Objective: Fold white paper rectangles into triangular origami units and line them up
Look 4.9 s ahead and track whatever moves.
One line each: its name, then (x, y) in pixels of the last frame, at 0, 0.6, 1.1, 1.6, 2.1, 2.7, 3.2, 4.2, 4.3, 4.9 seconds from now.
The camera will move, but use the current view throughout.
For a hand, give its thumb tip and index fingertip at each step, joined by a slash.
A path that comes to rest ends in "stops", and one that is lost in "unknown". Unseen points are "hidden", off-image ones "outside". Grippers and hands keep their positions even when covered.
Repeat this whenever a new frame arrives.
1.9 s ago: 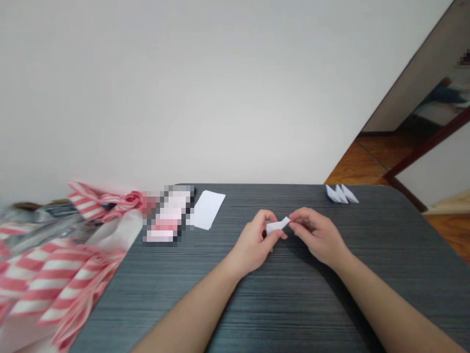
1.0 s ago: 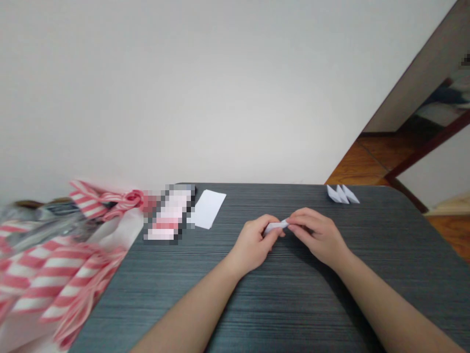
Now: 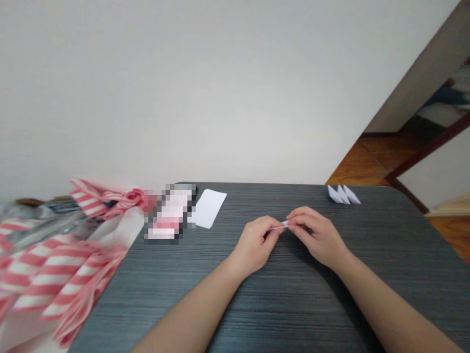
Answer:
white folded origami paper: (280, 227) (280, 227) (279, 227) (280, 226) (279, 224) (279, 228) (276, 230) (281, 233) (283, 232) (284, 236)
left hand: (283, 230)/(285, 234) (283, 230)/(286, 236) (283, 230)/(285, 236) (282, 228)/(282, 232) (281, 227)/(282, 232) (282, 231)/(284, 228) (282, 232)/(284, 240) (284, 228)/(280, 241) (283, 230)/(282, 241) (284, 232)/(283, 245)
right hand: (292, 227)/(287, 228) (291, 226)/(286, 229) (291, 227)/(287, 231) (293, 223)/(291, 228) (293, 225)/(287, 223) (289, 228)/(289, 234) (289, 230)/(286, 235) (293, 231)/(285, 236) (295, 224)/(290, 232) (288, 234)/(292, 244)

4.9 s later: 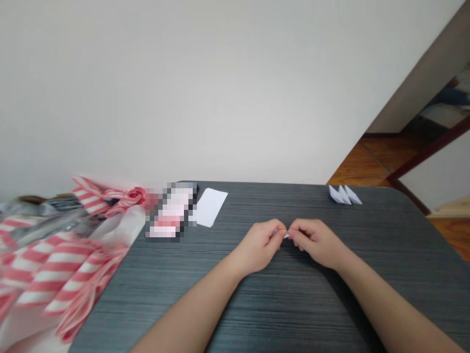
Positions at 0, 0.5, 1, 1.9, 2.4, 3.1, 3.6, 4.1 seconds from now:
white folded origami paper: (285, 235) (276, 233) (284, 235) (284, 225) (287, 217) (286, 222) stops
left hand: (285, 232)/(284, 244) (286, 234)/(285, 242) (285, 233)/(283, 242) (283, 223)/(281, 231) (277, 218)/(280, 229) (280, 223)/(280, 236) stops
right hand: (289, 233)/(294, 244) (288, 239)/(295, 247) (290, 234)/(295, 246) (295, 228)/(298, 239) (301, 221)/(304, 234) (297, 225)/(300, 238) (297, 223)/(300, 235) (300, 222)/(304, 235)

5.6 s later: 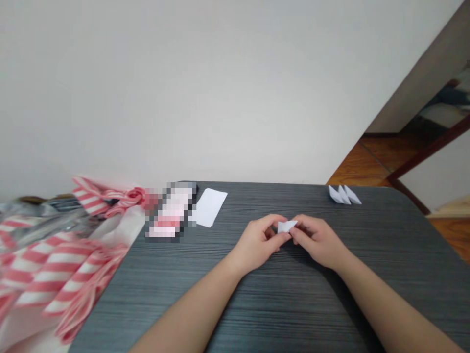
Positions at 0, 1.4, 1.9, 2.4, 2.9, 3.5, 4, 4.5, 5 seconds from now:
white folded origami paper: (286, 227) (285, 226) (288, 227) (286, 228) (285, 227) (287, 233) (285, 239) (284, 240) (284, 236)
left hand: (290, 236)/(289, 226) (289, 236)/(286, 228) (290, 236)/(288, 228) (282, 225)/(281, 217) (285, 228)/(281, 217) (286, 229)/(285, 235) (284, 229)/(280, 239) (285, 230)/(283, 240) (280, 225)/(279, 237)
right hand: (290, 230)/(289, 236) (288, 233)/(291, 242) (290, 230)/(288, 230) (293, 227)/(286, 225) (289, 231)/(285, 219) (284, 238)/(292, 249) (286, 236)/(294, 253) (284, 242)/(293, 254) (284, 245)/(290, 255)

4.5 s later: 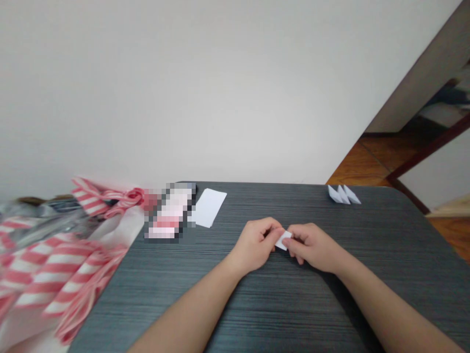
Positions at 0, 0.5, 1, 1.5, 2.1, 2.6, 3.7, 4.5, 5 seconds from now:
white folded origami paper: (283, 240) (283, 236) (287, 229) (288, 227) (287, 228) (282, 231) stops
right hand: (284, 242)/(292, 254) (283, 245)/(289, 255) (285, 237)/(289, 247) (286, 234)/(293, 247) (290, 229)/(298, 247) (286, 239)/(285, 226) (292, 226)/(294, 234) (290, 228)/(287, 229) (289, 228)/(292, 240)

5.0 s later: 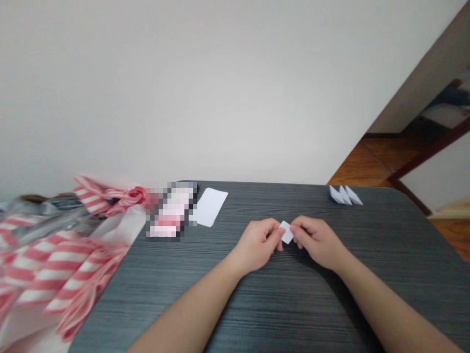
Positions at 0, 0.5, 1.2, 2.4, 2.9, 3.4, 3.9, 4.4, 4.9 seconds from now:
left hand: (284, 230)/(281, 247) (285, 232)/(279, 249) (281, 226)/(278, 246) (277, 222)/(273, 242) (277, 222)/(273, 241) (281, 224)/(281, 234) (281, 225)/(277, 227) (280, 227)/(283, 235) (280, 227)/(278, 239)
right hand: (291, 228)/(293, 240) (288, 232)/(294, 247) (291, 229)/(299, 244) (293, 227)/(300, 242) (293, 228)/(301, 243) (294, 228)/(301, 241) (291, 231)/(291, 236) (288, 238)/(285, 237) (294, 226)/(292, 226)

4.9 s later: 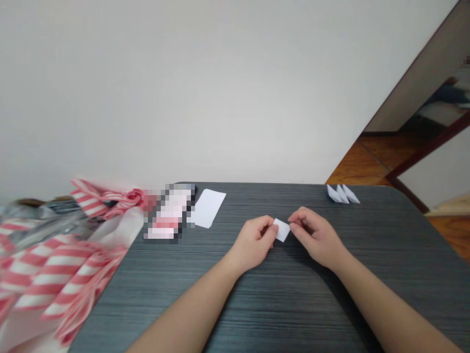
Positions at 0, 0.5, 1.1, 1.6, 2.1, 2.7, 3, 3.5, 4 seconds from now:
left hand: (279, 227)/(277, 239) (281, 227)/(277, 242) (282, 226)/(281, 243) (286, 234)/(284, 243) (284, 230)/(283, 245) (283, 231)/(282, 242) (284, 228)/(280, 241) (282, 227)/(279, 241) (279, 226)/(279, 236)
right hand: (292, 226)/(290, 226) (288, 233)/(287, 236) (286, 235)/(285, 240) (288, 230)/(286, 228) (287, 230)/(287, 238) (287, 231)/(290, 242) (288, 229)/(295, 242) (287, 231)/(293, 242) (290, 226)/(296, 239)

